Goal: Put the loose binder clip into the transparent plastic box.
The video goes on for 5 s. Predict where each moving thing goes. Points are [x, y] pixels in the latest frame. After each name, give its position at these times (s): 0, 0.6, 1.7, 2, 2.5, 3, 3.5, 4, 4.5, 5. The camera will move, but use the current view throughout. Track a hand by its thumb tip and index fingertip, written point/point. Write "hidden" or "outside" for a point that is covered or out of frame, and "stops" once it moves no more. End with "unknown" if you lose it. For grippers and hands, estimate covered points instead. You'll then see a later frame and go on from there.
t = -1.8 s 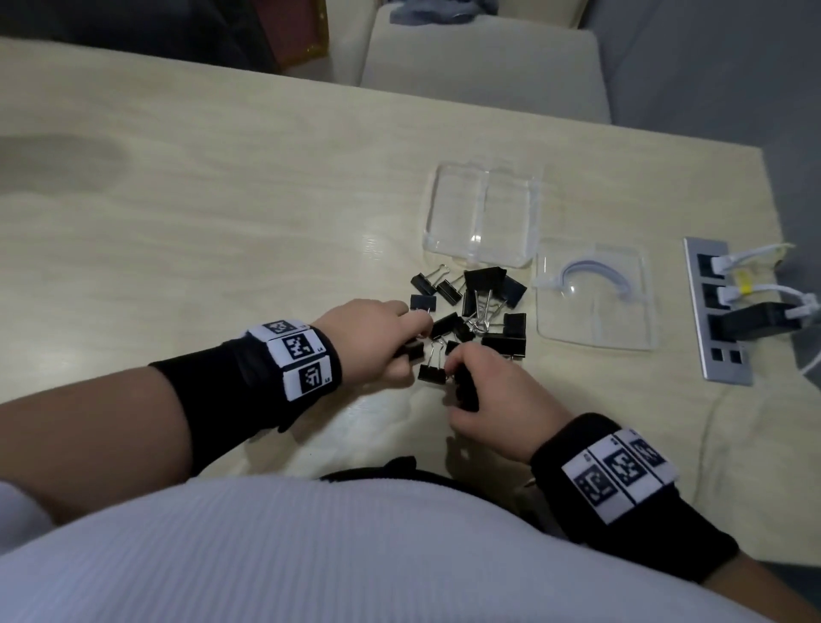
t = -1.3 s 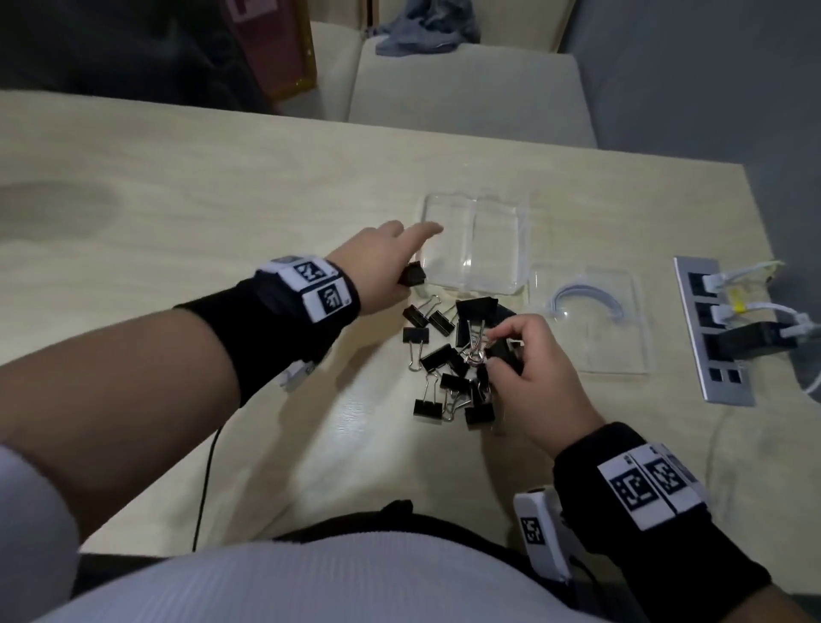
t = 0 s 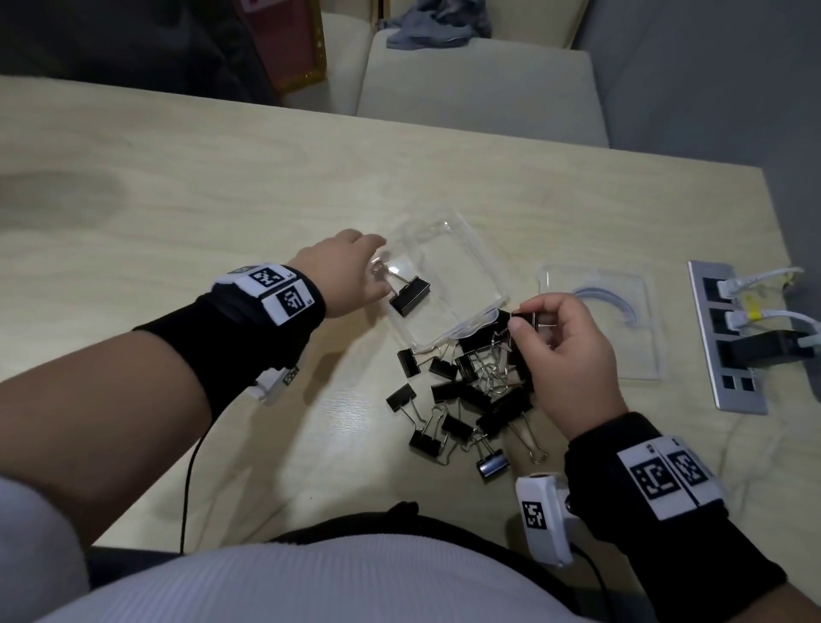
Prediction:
transparent plastic box: [439, 283] [435, 277] [427, 302] [434, 296] stops
large black binder clip: [409, 297] [411, 309] [416, 313] stops
large black binder clip: [523, 329] [451, 321] [415, 335] hidden hidden hidden hidden [420, 348] stops
large black binder clip: [501, 341] [501, 341] [501, 341] [501, 341] [501, 341] [475, 302] [454, 272] [437, 248] [388, 271] [383, 277]
large black binder clip: [512, 405] [512, 405] [512, 405] [503, 424] [530, 407] [555, 391] [578, 376] [565, 351] [473, 293] [414, 310]
left hand: [389, 286]/[381, 239] [422, 314]/[434, 289] [427, 315]/[418, 298] [444, 382]/[459, 363] [500, 325]/[515, 297] [517, 335]/[517, 328] [510, 347]/[513, 335] [443, 254]/[438, 229] [390, 283]/[385, 268] [383, 290]/[384, 268]
right hand: [513, 319]/[520, 311] [448, 297]/[456, 283] [507, 374]/[510, 364] [486, 419]/[503, 385] [555, 334]/[557, 344] [521, 383]/[541, 350] [539, 365]/[570, 378] [537, 331]/[558, 365] [473, 297]/[468, 274] [447, 307]/[409, 283]

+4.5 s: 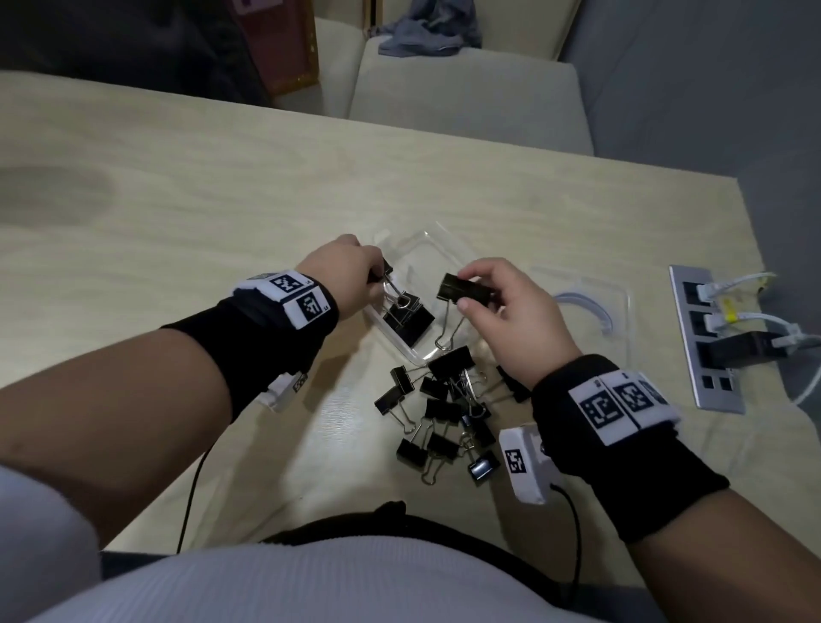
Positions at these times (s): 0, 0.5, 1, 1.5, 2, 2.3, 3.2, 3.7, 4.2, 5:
large black binder clip: [381, 270] [377, 277] [380, 286] [384, 296] [388, 306] [390, 312] [358, 286] stops
large black binder clip: [464, 290] [407, 309] [414, 305] [414, 305] [411, 334] hidden hidden hidden hidden hidden
large black binder clip: [513, 382] [513, 382] [513, 382] [513, 382] [513, 382] [513, 382] [516, 388] [563, 353] [427, 312] [429, 323]
large black binder clip: [452, 364] [452, 364] [452, 364] [452, 364] [452, 364] [452, 364] [466, 370] [448, 307] [370, 275] [370, 283]
left hand: [382, 283]/[377, 269] [374, 290]/[376, 268] [414, 310]/[401, 299] [396, 300]/[385, 293] [391, 296]/[383, 273] [399, 284]/[389, 271] [439, 374]/[477, 336] [436, 327]/[442, 272] [363, 296]/[381, 250] [403, 308]/[403, 290]
right hand: [464, 297]/[460, 274] [438, 306]/[401, 283] [495, 328]/[480, 325] [426, 336]/[428, 317] [426, 314]/[412, 306] [507, 324]/[493, 317] [524, 408]/[509, 375] [549, 373]/[558, 331] [419, 326]/[424, 285] [480, 353]/[475, 336]

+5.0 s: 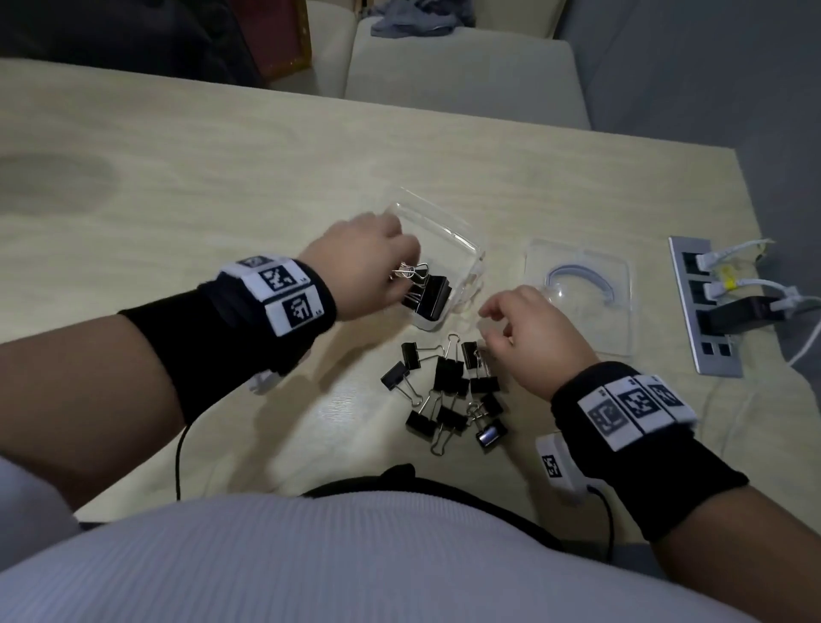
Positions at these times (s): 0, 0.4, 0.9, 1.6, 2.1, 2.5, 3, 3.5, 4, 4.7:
small black binder clip: [394, 375] [399, 376] [415, 363] [423, 300] [430, 247] stops
small black binder clip: [410, 356] [410, 356] [410, 356] [410, 356] [410, 356] [410, 356] [410, 356] [410, 356] [423, 334] [437, 355]
small black binder clip: [421, 425] [421, 425] [421, 425] [421, 425] [420, 433] [427, 390] [405, 224] [400, 222] stops
small black binder clip: [491, 434] [491, 434] [491, 434] [491, 434] [491, 434] [491, 434] [491, 434] [491, 434] [473, 424] [475, 379]
black binder clip: [448, 375] [447, 370] [455, 361] [455, 361] [449, 359] [459, 345] [465, 242] [458, 242] stops
small black binder clip: [471, 355] [471, 354] [472, 353] [420, 214] stops
small black binder clip: [484, 385] [484, 385] [484, 385] [484, 385] [484, 385] [484, 385] [484, 385] [484, 385] [484, 385] [485, 334]
small black binder clip: [490, 405] [490, 405] [490, 405] [490, 405] [490, 405] [490, 405] [490, 405] [490, 405] [494, 392] [497, 352]
left hand: [408, 281]/[408, 263] [394, 394]/[400, 351] [411, 372]/[414, 351] [425, 277]/[432, 254] [407, 442]/[431, 412] [428, 406]/[438, 374] [416, 232]/[418, 200] [425, 260]/[431, 234] [405, 353]/[420, 339] [432, 369]/[440, 342]
right hand: [485, 323]/[479, 307] [438, 392]/[440, 350] [470, 358]/[460, 352] [467, 314]/[470, 289] [454, 376]/[443, 346] [460, 356]/[464, 341] [464, 250]/[473, 237] [492, 324]/[500, 305] [470, 416]/[492, 376] [486, 361]/[484, 345]

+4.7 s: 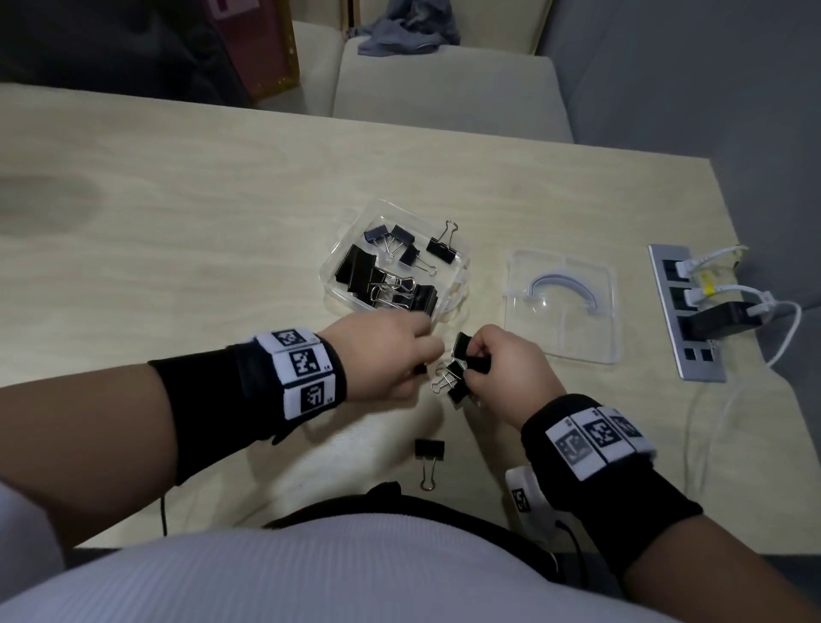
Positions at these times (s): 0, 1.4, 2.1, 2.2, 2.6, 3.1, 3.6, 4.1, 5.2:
transparent plastic box: [395, 266] [395, 266] [395, 266] [395, 266] [395, 266] [395, 266] [401, 287] [403, 295] [422, 312]
small black binder clip: [430, 450] hidden [412, 277] [406, 262] hidden hidden hidden hidden hidden
small black binder clip: [458, 392] [457, 397] [457, 397] [457, 397] [453, 388] [447, 378] [377, 244] hidden hidden
black binder clip: [441, 251] [441, 251] [441, 251] [441, 251] [441, 251] [441, 251] [441, 251] [441, 251] [435, 279]
small black binder clip: [462, 347] [459, 372] [459, 372] [459, 372] [469, 379] [488, 365] [464, 251] hidden hidden
small black binder clip: [478, 364] hidden [429, 284] [429, 284] [429, 284] [429, 284] [429, 284] hidden hidden
left hand: [416, 383]/[424, 355] [419, 455]/[452, 452] [427, 297]/[433, 271] [408, 277]/[414, 241] [437, 429]/[452, 414] [444, 395]/[445, 372] [386, 277]/[376, 216] [392, 308]/[372, 232] [412, 339]/[411, 281]
right hand: [470, 372]/[468, 357] [494, 369]/[484, 362] [463, 250]/[463, 242] [466, 256]/[464, 249] [471, 391]/[448, 377] [476, 370]/[483, 355] [446, 248]/[459, 247] [425, 292]/[426, 289] [465, 297]/[438, 263]

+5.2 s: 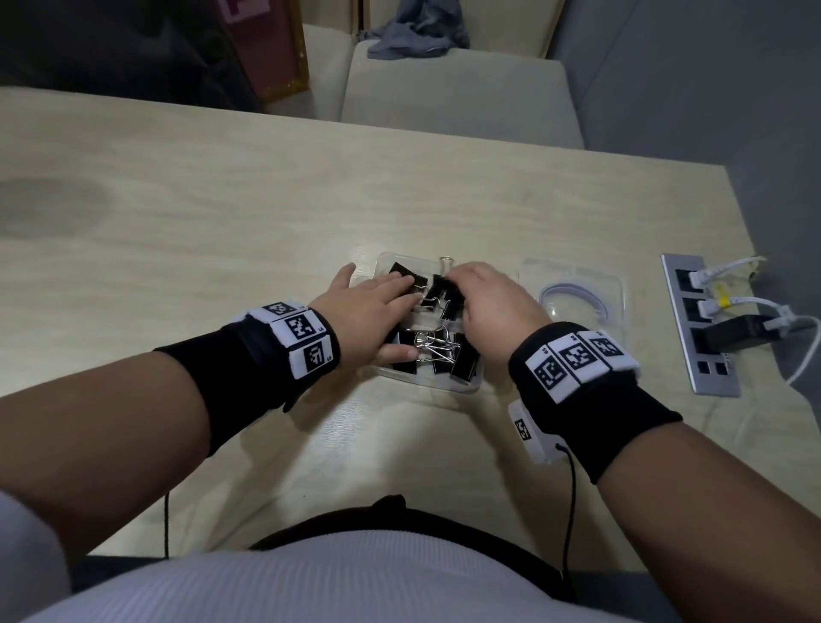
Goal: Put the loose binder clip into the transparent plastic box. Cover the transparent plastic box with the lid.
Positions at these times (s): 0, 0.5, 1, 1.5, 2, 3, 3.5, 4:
transparent lid with handle: [573, 312] [573, 312] [573, 312] [571, 313] [554, 210] [429, 317] stops
left hand: [419, 349]/[418, 290] [417, 333]/[411, 291] [431, 318]/[439, 254] [423, 316]/[400, 312] [418, 275]/[412, 242] [383, 284]/[381, 246] [383, 277]/[382, 247] [384, 288]/[355, 315]
right hand: [473, 307]/[446, 271] [457, 312]/[434, 305] [537, 314]/[556, 300] [508, 343]/[560, 317] [560, 265]/[561, 277] [491, 314]/[507, 325] [486, 318]/[494, 314] [490, 312]/[502, 310]

